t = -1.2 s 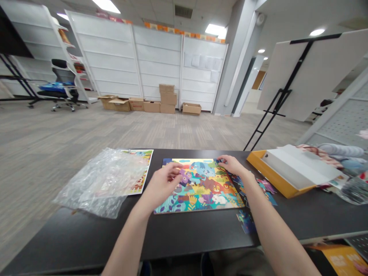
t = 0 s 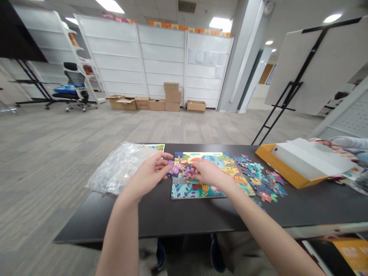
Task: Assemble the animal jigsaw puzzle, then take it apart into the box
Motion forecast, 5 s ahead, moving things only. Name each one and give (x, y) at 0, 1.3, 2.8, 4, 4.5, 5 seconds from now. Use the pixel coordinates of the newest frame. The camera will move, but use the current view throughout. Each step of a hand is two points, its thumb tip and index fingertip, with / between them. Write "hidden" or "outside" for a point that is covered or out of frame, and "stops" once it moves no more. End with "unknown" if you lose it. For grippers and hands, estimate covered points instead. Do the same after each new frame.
purple peacock puzzle piece with dark blue edge: (173, 169) (190, 161) (200, 163) stops
pink-purple peacock puzzle piece: (189, 172) (213, 167) (209, 174) (204, 170) stops
left hand: (176, 167)/(173, 161) (196, 161)/(191, 163) (206, 174)/(201, 164) (200, 166)/(194, 165) stops
right hand: (191, 176)/(193, 173) (206, 167)/(205, 164) (201, 164)/(206, 169) (200, 167)/(209, 173) stops

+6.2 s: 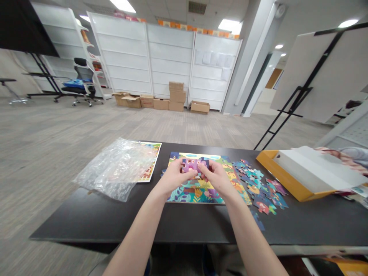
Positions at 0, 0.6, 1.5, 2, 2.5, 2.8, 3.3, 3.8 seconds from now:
purple peacock puzzle piece with dark blue edge: (199, 165) (209, 165) (189, 151) (214, 158) (221, 166) (221, 165) (225, 167) (230, 165)
pink-purple peacock puzzle piece: (189, 166) (199, 166) (180, 154) (208, 157) (215, 165) (215, 165) (219, 166) (225, 164)
left hand: (200, 172)/(196, 165) (200, 172)/(202, 155) (185, 158)/(183, 147) (208, 162)/(209, 154) (216, 171)/(215, 164) (216, 169)/(215, 165) (221, 170)/(219, 165) (228, 170)/(224, 165)
right hand: (197, 163)/(201, 171) (202, 164)/(206, 171) (217, 169)/(218, 170) (220, 170)/(219, 167) (233, 168)/(232, 168) (233, 170)/(233, 170) (236, 172)/(232, 174) (236, 172)/(232, 174)

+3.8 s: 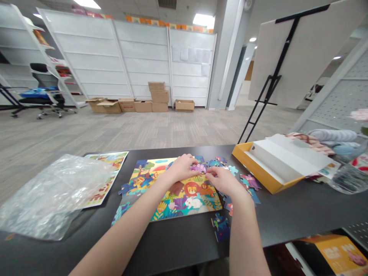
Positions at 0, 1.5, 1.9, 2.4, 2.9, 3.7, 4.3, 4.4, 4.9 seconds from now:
teal puzzle piece: hidden hidden hidden hidden hidden hidden (157, 184) (157, 184) (148, 186)
left hand: (200, 172)/(197, 167) (204, 172)/(202, 164) (204, 172)/(201, 163) (203, 170)/(199, 166) (205, 170)/(202, 164) (172, 180)/(175, 173) (162, 189)/(166, 172) (159, 187)/(162, 169) (147, 190)/(155, 171)
right hand: (208, 174)/(205, 176) (206, 176)/(205, 177) (206, 176)/(204, 176) (205, 176)/(204, 177) (206, 176)/(205, 177) (205, 174)/(205, 175) (176, 194)/(181, 186) (177, 194)/(180, 187) (175, 186)/(178, 184)

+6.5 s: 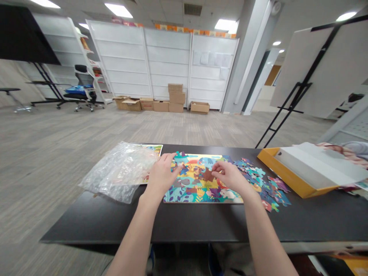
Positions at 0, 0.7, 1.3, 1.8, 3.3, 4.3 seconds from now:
brown bear puzzle piece: (208, 176) (201, 171) (204, 174) stops
purple and navy puzzle piece: hidden (283, 183) (282, 183) (282, 183) (238, 170) (235, 172)
left hand: (179, 164)/(176, 154) (184, 174)/(184, 165) (195, 175)/(196, 170) (203, 179)/(205, 175) (199, 179)/(199, 174) (199, 179)/(200, 175)
right hand: (214, 173)/(213, 172) (206, 167)/(204, 166) (276, 179)/(277, 180) (279, 186)/(281, 183) (237, 173)/(236, 171) (234, 175)/(230, 169)

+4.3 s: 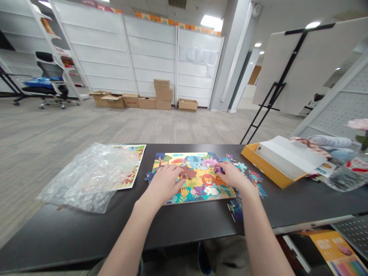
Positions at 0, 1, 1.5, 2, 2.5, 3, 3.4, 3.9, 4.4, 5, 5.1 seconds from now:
blue and teal puzzle piece: hidden (258, 189) (258, 189) (257, 188) (260, 187) (271, 189) (224, 177) (197, 181) (197, 174) (197, 165) (198, 164)
left hand: (183, 179)/(184, 174) (181, 180)/(182, 176) (184, 173)/(185, 175) (184, 173)/(184, 176) (183, 173)/(184, 175) (183, 173)/(184, 175) (192, 175)/(194, 175) (194, 187)/(198, 172) (193, 174)/(190, 164) (194, 169)/(190, 165) (193, 171)/(190, 162)
right hand: (218, 172)/(215, 166) (254, 175)/(255, 178) (257, 196)/(256, 189) (256, 192)/(254, 186) (258, 192)/(257, 183) (265, 181)/(273, 184) (225, 176)/(227, 172) (200, 176)/(204, 176) (197, 182)/(196, 175) (198, 170)/(203, 171) (198, 171)/(204, 173)

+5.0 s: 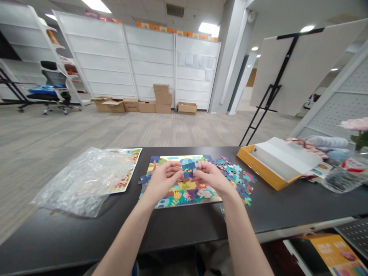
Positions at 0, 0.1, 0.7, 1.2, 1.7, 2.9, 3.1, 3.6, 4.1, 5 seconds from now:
teal puzzle piece: hidden hidden hidden hidden hidden hidden hidden (164, 181) (164, 181) (179, 170)
blue and teal puzzle piece: (188, 168) (189, 167) (186, 168) (199, 157) stops
left hand: (185, 172)/(182, 168) (185, 174)/(183, 165) (181, 173)/(182, 164) (197, 158)/(198, 155) (197, 161)/(197, 158) (202, 161)/(201, 158) (201, 160)/(201, 159) (188, 154)/(188, 151) (155, 176)/(156, 170) (176, 174)/(177, 166)
right hand: (189, 172)/(195, 174) (190, 173)/(196, 176) (203, 171)/(205, 173) (218, 166)/(219, 168) (220, 166)/(221, 168) (219, 168)/(219, 170) (219, 168)/(219, 170) (217, 168)/(217, 170) (214, 172)/(215, 173) (227, 169)/(225, 172)

